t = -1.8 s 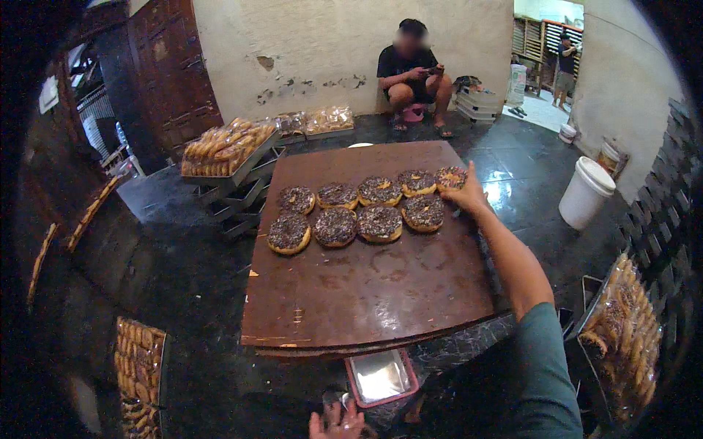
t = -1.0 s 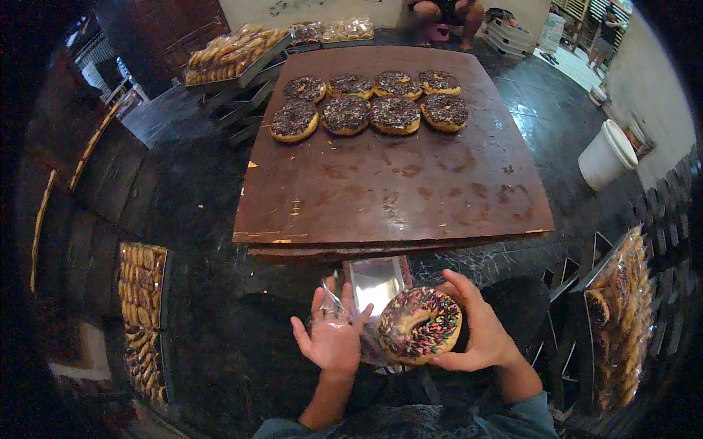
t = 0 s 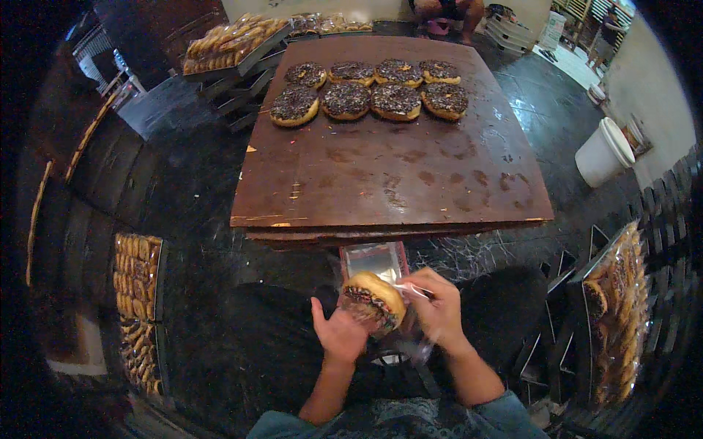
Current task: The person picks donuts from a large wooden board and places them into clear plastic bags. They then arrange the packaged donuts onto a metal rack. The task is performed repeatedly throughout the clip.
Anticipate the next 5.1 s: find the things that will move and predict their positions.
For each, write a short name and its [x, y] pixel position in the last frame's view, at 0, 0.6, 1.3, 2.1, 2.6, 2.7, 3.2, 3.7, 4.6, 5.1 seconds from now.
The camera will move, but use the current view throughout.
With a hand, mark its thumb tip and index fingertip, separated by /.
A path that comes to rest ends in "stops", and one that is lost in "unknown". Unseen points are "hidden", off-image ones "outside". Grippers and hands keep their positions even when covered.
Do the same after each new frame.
donut with rainbow sprinkles: [371, 304] [383, 291] [406, 323] [450, 344] [446, 297] [439, 307] [450, 329] hidden [642, 294] hidden
clear plastic bag: [390, 313] [383, 300] [394, 344] [449, 329] [446, 297] [439, 307] [452, 328] hidden [643, 293] hidden
left hand: [314, 300]/[354, 281] [350, 291]/[377, 270] [363, 312]/[408, 308] [427, 314]/[419, 300] [419, 319]/[411, 326] [410, 320]/[399, 319] [417, 325]/[421, 315] [369, 408]/[370, 396] [425, 385]/[425, 365] [352, 372]/[390, 350]
right hand: [399, 301]/[395, 283] [385, 363]/[382, 351] [430, 350]/[431, 338] [480, 315]/[479, 307] [470, 330]/[468, 325] [465, 330]/[467, 331] [492, 352]/[479, 311] unknown

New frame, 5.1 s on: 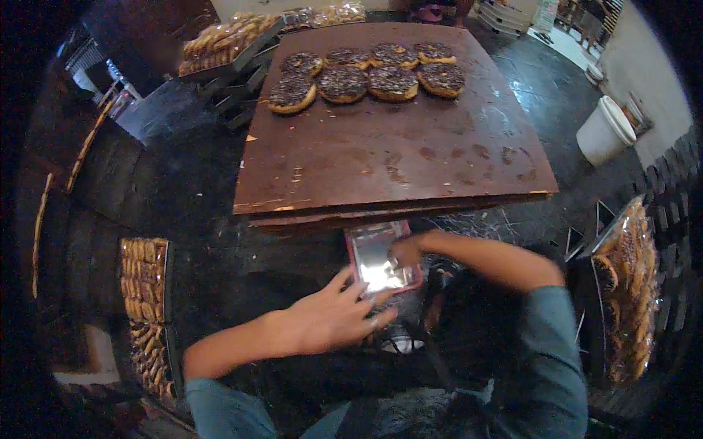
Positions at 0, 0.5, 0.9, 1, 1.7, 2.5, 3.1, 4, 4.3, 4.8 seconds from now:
chocolate sprinkle donut: [440, 79] [440, 79] [440, 79] [440, 79] [440, 79] [440, 79] [469, 179] [359, 276] [366, 264] [386, 266]
clear plastic bag: hidden [383, 273] [382, 290] [396, 304] [432, 309] [308, 284] [371, 283] [377, 283] [372, 268] [391, 269]
left hand: [361, 357]/[397, 331] [392, 377]/[399, 352] [355, 283]/[387, 275] [338, 261]/[380, 247] [401, 334]/[403, 255] [260, 286]/[285, 256] [325, 279]/[368, 263] [305, 291]/[343, 261] [330, 278]/[361, 252] [353, 270]/[372, 252]
right hand: [402, 275]/[401, 266] [377, 262]/[378, 249] [410, 303]/[390, 289] [431, 333]/[404, 316] [420, 342]/[418, 288] [448, 227]/[438, 205] [482, 203]/[488, 134] [382, 266]/[378, 259] [383, 332]/[375, 315] [404, 348]/[401, 338]

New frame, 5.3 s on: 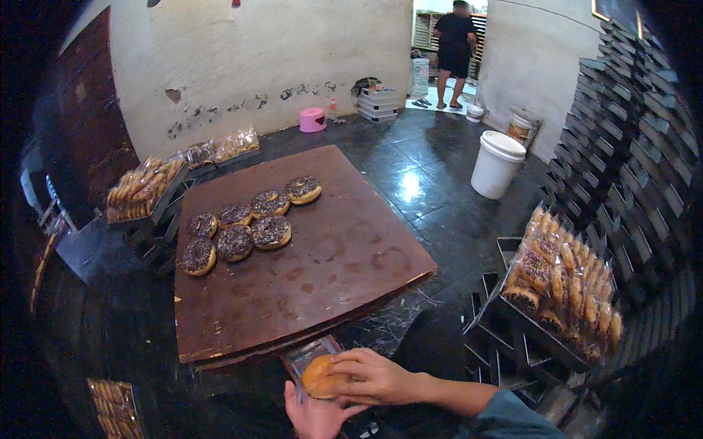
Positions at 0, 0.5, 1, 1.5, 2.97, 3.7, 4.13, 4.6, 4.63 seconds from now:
chocolate sprinkle donut: [326, 376] [400, 401] [386, 405] [358, 382] [579, 270] [572, 253] [572, 253] hidden hidden
clear plastic bag: [326, 383] [393, 393] [379, 391] [361, 382] [579, 269] [573, 252] [573, 252] hidden hidden
left hand: [286, 386]/[325, 370] [364, 385]/[366, 385] [354, 380]/[349, 373] [330, 395]/[327, 400] [382, 402]/[386, 393] [331, 401]/[336, 394] [336, 398]/[339, 390] [347, 406]/[349, 397] [349, 405]/[351, 396]
right hand: [349, 396]/[336, 383] [414, 365]/[409, 365] [397, 370]/[392, 365] [389, 384]/[394, 383] [577, 282]/[576, 254] [579, 218]/[580, 226] [552, 241]/[552, 241] [400, 375]/[405, 367] [383, 384]/[386, 379]

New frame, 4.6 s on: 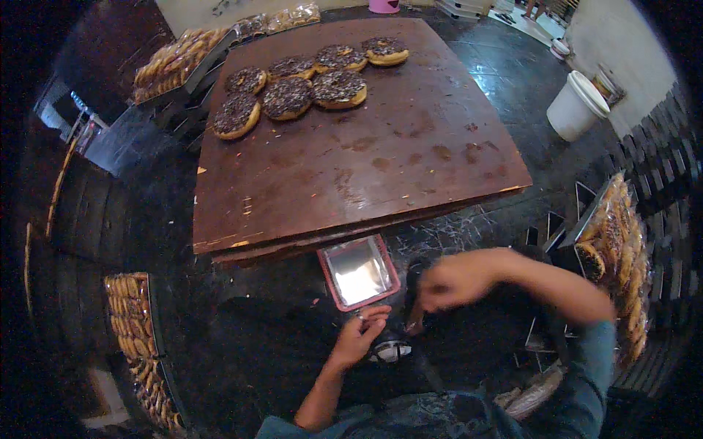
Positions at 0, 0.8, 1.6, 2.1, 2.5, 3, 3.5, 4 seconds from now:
chocolate sprinkle donut: [339, 89] [339, 89] [339, 89] [339, 89] [339, 89] [341, 86] [381, 294] [314, 299]
clear plastic bag: hidden [352, 280] [418, 307] [399, 307] [347, 321] [300, 292] [325, 284] [330, 302]
left hand: [384, 322]/[387, 310] [377, 327]/[377, 314] [350, 300]/[363, 255] [305, 374]/[350, 284] [302, 323]/[304, 289] [263, 305]/[294, 281] [278, 294]/[295, 267] [259, 321]/[284, 271]
right hand: [432, 308]/[434, 301] [342, 271]/[335, 257] [417, 346]/[400, 327] [391, 361]/[409, 332] [396, 345]/[374, 330] [348, 107]/[361, 46] [409, 325]/[382, 208] [365, 310]/[363, 276]

